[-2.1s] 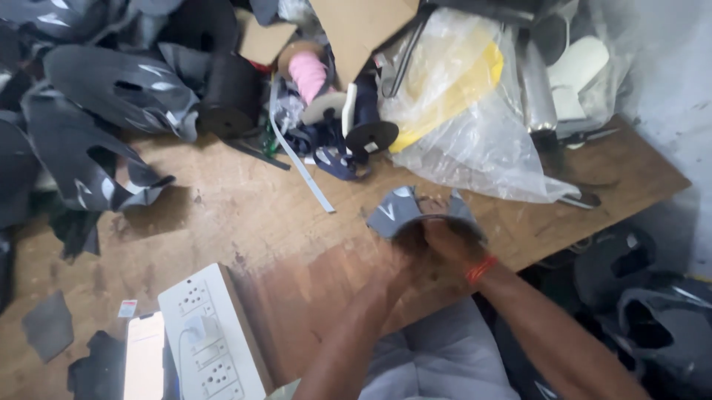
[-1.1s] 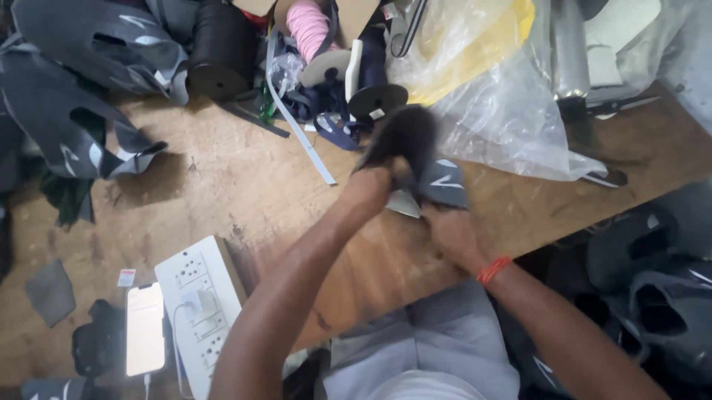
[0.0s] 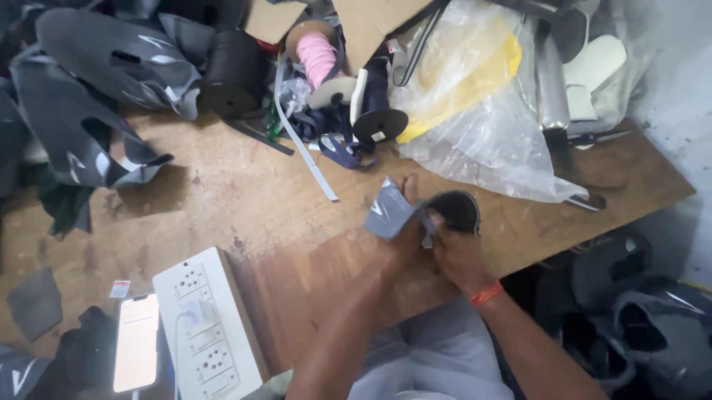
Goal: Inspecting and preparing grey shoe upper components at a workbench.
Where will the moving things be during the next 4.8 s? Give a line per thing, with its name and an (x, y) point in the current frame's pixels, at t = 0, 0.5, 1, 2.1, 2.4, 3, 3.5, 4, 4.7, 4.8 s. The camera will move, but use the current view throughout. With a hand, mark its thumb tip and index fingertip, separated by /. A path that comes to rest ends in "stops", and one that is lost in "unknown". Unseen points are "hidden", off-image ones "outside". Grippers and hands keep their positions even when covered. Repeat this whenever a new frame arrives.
grey shoe upper with white logo: (417, 211) (421, 203) (415, 216) (432, 224) (452, 227) (390, 206) (407, 219) (405, 214) (408, 225) (402, 221)
left hand: (417, 203)/(410, 189) (418, 212)/(426, 205) (421, 219)/(431, 220) (449, 224)/(455, 227) (463, 231)/(465, 233) (404, 206)/(402, 203) (417, 224)/(427, 202) (414, 211)/(411, 198) (400, 249)/(405, 211) (400, 245)/(400, 209)
right hand: (434, 236)/(428, 215) (430, 237)/(424, 206) (433, 244)/(422, 217) (451, 250)/(446, 217) (435, 249)/(430, 221) (422, 222)/(420, 215) (437, 236)/(425, 218) (435, 231)/(425, 211) (421, 273)/(419, 243) (412, 268)/(407, 235)

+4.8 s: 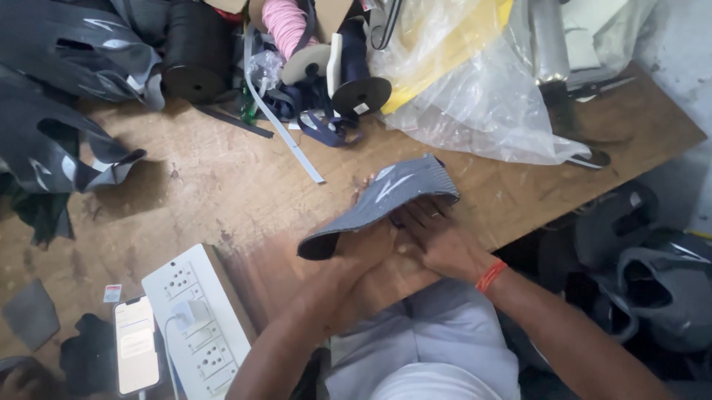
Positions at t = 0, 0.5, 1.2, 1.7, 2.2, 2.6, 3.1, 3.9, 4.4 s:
grey shoe upper with white logo: (389, 198) (393, 206) (398, 168) (423, 180) (433, 180) (433, 177) (436, 186) (444, 189) (444, 199)
left hand: (390, 222)/(387, 185) (401, 262)/(401, 245) (406, 210)/(375, 176) (405, 226)/(391, 195) (398, 195)/(395, 187) (403, 210)/(404, 200) (401, 237)/(407, 208) (437, 262)/(432, 224) (444, 273)/(434, 253)
right hand: (402, 247)/(395, 213) (390, 235)/(387, 219) (414, 223)/(410, 228) (422, 196)/(404, 173) (403, 208)/(407, 189) (419, 188)/(415, 170) (439, 200)/(428, 175) (445, 213)/(435, 193) (422, 224)/(410, 208)

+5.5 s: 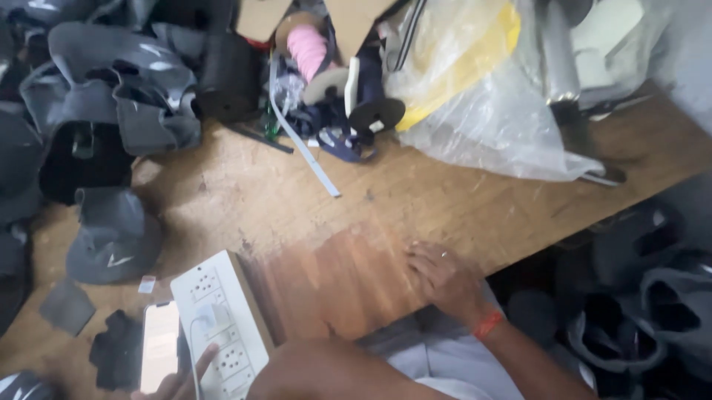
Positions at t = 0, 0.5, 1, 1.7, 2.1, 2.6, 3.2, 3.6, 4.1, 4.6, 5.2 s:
grey shoe upper with white logo: (117, 131) (117, 131) (110, 114) (315, 158) (426, 213) (451, 225) (434, 280) (426, 273) (437, 270) (332, 197) (423, 182)
right hand: (415, 272)/(412, 262) (409, 267)/(403, 255) (413, 269)/(409, 255) (433, 248)/(431, 228) (466, 267)/(441, 241) (462, 307)/(442, 290) (466, 266)/(450, 243) (482, 286)/(471, 276) (549, 270)/(468, 238) (499, 255)/(501, 245) (425, 208)/(418, 190)

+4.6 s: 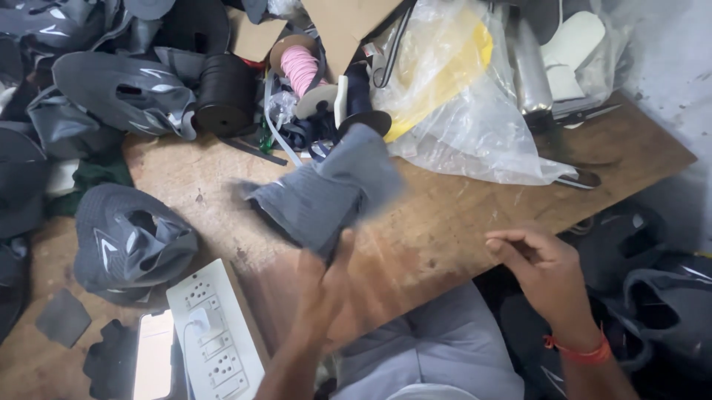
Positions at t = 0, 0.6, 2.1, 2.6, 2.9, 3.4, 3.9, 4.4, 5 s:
grey shoe upper with white logo: (325, 198) (411, 187) (400, 173) (410, 176) (418, 181) (412, 192) (409, 189) (404, 174) (402, 191)
left hand: (356, 235)/(356, 218) (398, 236)/(393, 219) (411, 226)/(405, 206) (409, 233)/(406, 213) (418, 232)/(419, 214) (420, 243)/(425, 231) (418, 247)/(425, 238) (391, 200)/(397, 191) (397, 227)/(399, 206)
right hand: (482, 251)/(483, 243) (413, 212)/(407, 196) (398, 213)/(401, 209) (406, 210)/(412, 198) (414, 209)/(411, 211) (422, 198)/(415, 179) (414, 210)/(410, 204) (421, 224)/(401, 200) (417, 223)/(417, 212)

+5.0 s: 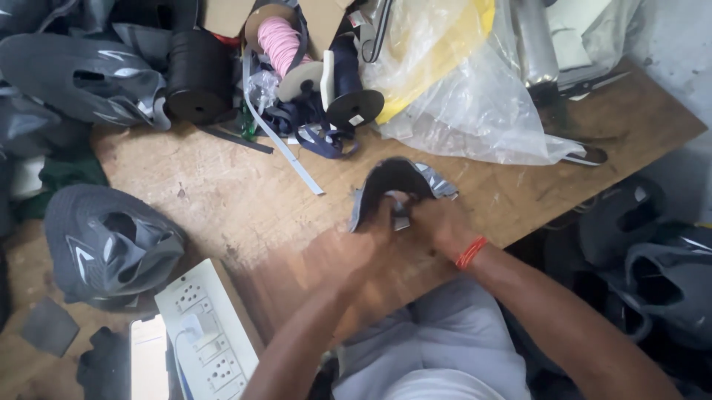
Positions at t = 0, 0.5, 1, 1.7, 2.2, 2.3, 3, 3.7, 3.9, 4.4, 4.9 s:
grey shoe upper with white logo: (398, 183) (407, 186) (402, 182) (402, 200) (402, 203) (402, 200) (419, 192) (360, 195) (356, 186) (360, 199) (376, 193)
left hand: (395, 223)/(397, 200) (409, 181)/(391, 154) (397, 202)/(400, 192) (396, 222)/(396, 221) (396, 249)/(396, 246) (395, 249)/(396, 246) (411, 246)/(407, 250) (366, 212)/(371, 202) (372, 203)/(374, 201) (365, 215)/(373, 192) (387, 197)/(393, 190)
right hand: (415, 216)/(414, 205) (424, 208)/(419, 196) (417, 209)/(408, 187) (427, 221)/(411, 199) (426, 230)/(415, 217) (432, 228)/(419, 214) (442, 201)/(440, 198) (383, 206)/(384, 197) (382, 199)/(386, 195) (395, 218)/(391, 206) (404, 210)/(400, 200)

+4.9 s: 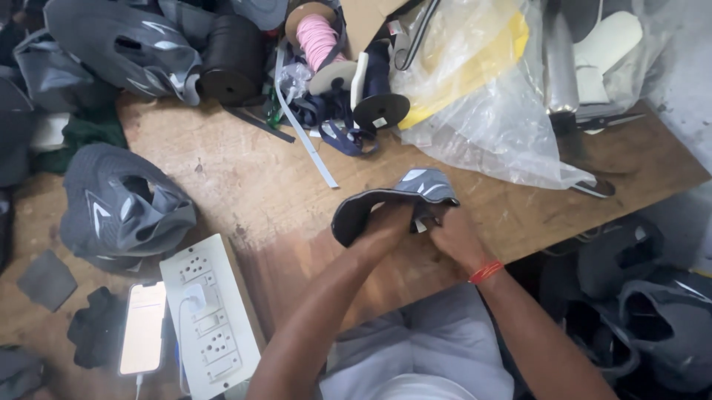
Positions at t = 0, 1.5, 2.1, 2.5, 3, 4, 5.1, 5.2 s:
grey shoe upper with white logo: (398, 198) (411, 208) (407, 200) (408, 200) (401, 203) (428, 185) (450, 189) (448, 190)
left hand: (409, 203)/(414, 198) (404, 226)/(411, 207) (397, 226)/(399, 206) (400, 233)/(400, 206) (406, 255)/(405, 227) (396, 197)/(400, 186) (413, 216)/(423, 198) (415, 216)/(423, 200)
right hand: (425, 218)/(422, 207) (444, 247)/(425, 218) (418, 247)/(416, 215) (427, 227)/(425, 222) (417, 231)/(399, 211) (413, 207)/(410, 186) (431, 196)/(435, 190) (435, 198)/(435, 186)

